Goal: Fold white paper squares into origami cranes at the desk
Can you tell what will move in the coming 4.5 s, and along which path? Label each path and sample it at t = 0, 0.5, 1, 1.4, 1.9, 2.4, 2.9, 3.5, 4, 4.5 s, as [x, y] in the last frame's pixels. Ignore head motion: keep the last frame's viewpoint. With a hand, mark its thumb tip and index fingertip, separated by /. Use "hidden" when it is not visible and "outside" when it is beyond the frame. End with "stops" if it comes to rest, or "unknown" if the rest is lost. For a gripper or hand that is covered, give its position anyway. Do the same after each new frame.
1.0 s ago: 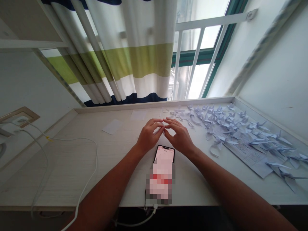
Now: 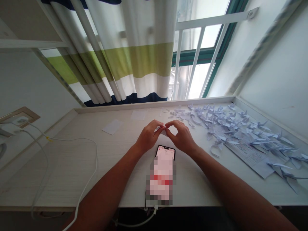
folded white origami paper: [164, 130] [165, 130] [165, 132] [166, 132] [165, 129] [163, 128] [165, 126] [168, 123] [171, 120] [167, 124]
left hand: [164, 128]/[164, 128] [165, 127]/[166, 125] [166, 128]/[165, 127] [167, 130]/[166, 130] [167, 127]/[165, 127] [168, 129]/[167, 132] [164, 123]/[166, 132] [160, 122]/[160, 130] [176, 150]/[167, 159] [189, 192]/[191, 199]
right hand: [166, 128]/[165, 129] [167, 126]/[166, 130] [167, 127]/[165, 131] [167, 127]/[167, 130] [166, 126]/[167, 130] [165, 128]/[169, 133] [167, 125]/[168, 131] [173, 124]/[172, 127] [176, 121]/[175, 124] [172, 125]/[171, 127]

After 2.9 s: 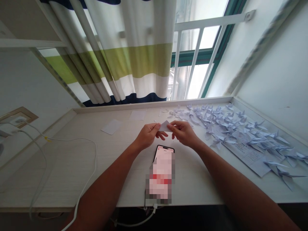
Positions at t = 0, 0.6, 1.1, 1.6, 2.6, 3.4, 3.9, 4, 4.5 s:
folded white origami paper: [165, 126] [167, 123] [170, 120] [166, 124] [162, 123] [163, 127] [164, 128] [163, 128] [161, 126]
left hand: [163, 123]/[166, 131] [159, 122]/[159, 130] [175, 149]/[166, 159] [187, 190]/[190, 198] [160, 124]/[161, 128] [162, 127]/[163, 127] [157, 123]/[159, 127] [155, 122]/[155, 128] [154, 121]/[152, 119]
right hand: [167, 125]/[167, 131] [172, 124]/[171, 127] [175, 121]/[174, 124] [171, 125]/[170, 127] [161, 128]/[165, 120] [162, 127]/[159, 124] [169, 122]/[163, 126] [170, 123]/[166, 126] [169, 121]/[168, 120]

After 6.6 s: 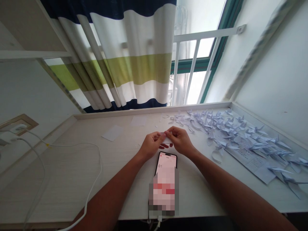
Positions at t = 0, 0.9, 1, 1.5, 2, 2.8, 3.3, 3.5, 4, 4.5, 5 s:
folded white origami paper: [165, 138] [162, 134] [164, 135] [162, 131] [165, 134] [165, 134] [166, 134] [166, 134] [168, 141] stops
left hand: [167, 133]/[166, 139] [162, 131]/[166, 134] [163, 132]/[167, 135] [162, 131]/[166, 132] [169, 137]/[170, 137] [169, 136]/[169, 139] [170, 137]/[170, 140] [171, 138]/[170, 140] [171, 142]/[168, 148] [169, 140]/[168, 143] [167, 142]/[168, 145]
right hand: [163, 132]/[166, 136] [169, 136]/[164, 136] [169, 137]/[165, 136] [167, 135]/[164, 136] [165, 133]/[169, 133] [167, 132]/[168, 128] [167, 133]/[166, 130] [166, 133]/[166, 129] [166, 137]/[163, 136] [167, 136]/[161, 133] [166, 138]/[166, 139]

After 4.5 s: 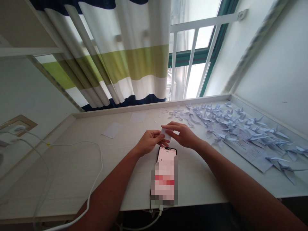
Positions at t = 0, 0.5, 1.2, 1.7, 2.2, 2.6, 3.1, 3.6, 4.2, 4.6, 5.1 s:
folded white origami paper: [166, 134] [167, 136] [168, 135] [165, 131] [167, 131] [166, 130] [167, 130] [168, 131] [166, 132] [162, 128] [164, 132]
left hand: [168, 134]/[168, 137] [167, 136]/[168, 140] [169, 139]/[170, 140] [170, 134]/[169, 136] [170, 134]/[169, 135] [172, 134]/[171, 136] [171, 135]/[172, 134] [171, 139]/[172, 138] [171, 135]/[172, 137] [167, 130]/[169, 132] [166, 130]/[164, 127]
right hand: [167, 131]/[160, 128] [166, 133]/[165, 134] [167, 131]/[166, 130] [166, 130]/[166, 131] [170, 126]/[169, 124] [164, 131]/[165, 124] [164, 129]/[166, 124] [165, 129]/[167, 124] [165, 128]/[166, 125] [166, 129]/[164, 127] [165, 130]/[165, 131]

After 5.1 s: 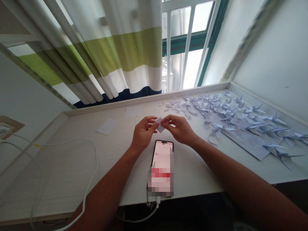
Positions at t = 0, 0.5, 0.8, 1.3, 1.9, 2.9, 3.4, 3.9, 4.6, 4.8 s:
left hand: [161, 123]/[159, 120] [160, 123]/[158, 123] [161, 124]/[154, 115] [161, 125]/[155, 116] [161, 128]/[158, 121] [161, 121]/[161, 124] [165, 126]/[162, 128] [164, 125]/[162, 126] [167, 126]/[166, 127] [167, 126]/[166, 128]
right hand: [160, 123]/[161, 124] [158, 124]/[160, 124] [159, 124]/[160, 123] [160, 124]/[158, 123] [159, 125]/[160, 125] [160, 124]/[160, 125] [160, 124]/[162, 124] [163, 119]/[162, 121] [163, 118]/[164, 124] [161, 121]/[163, 126]

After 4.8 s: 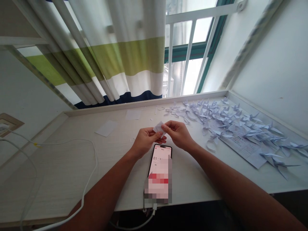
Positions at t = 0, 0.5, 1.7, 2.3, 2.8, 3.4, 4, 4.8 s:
folded white origami paper: [159, 129] [161, 129] [163, 124] [163, 130] [163, 132] [163, 131] [162, 132] [165, 132]
left hand: [166, 131]/[165, 133] [167, 132]/[167, 133] [161, 131]/[164, 123] [161, 127]/[163, 131] [162, 128]/[163, 131] [164, 130]/[163, 130] [163, 129]/[162, 129] [165, 132]/[164, 134]

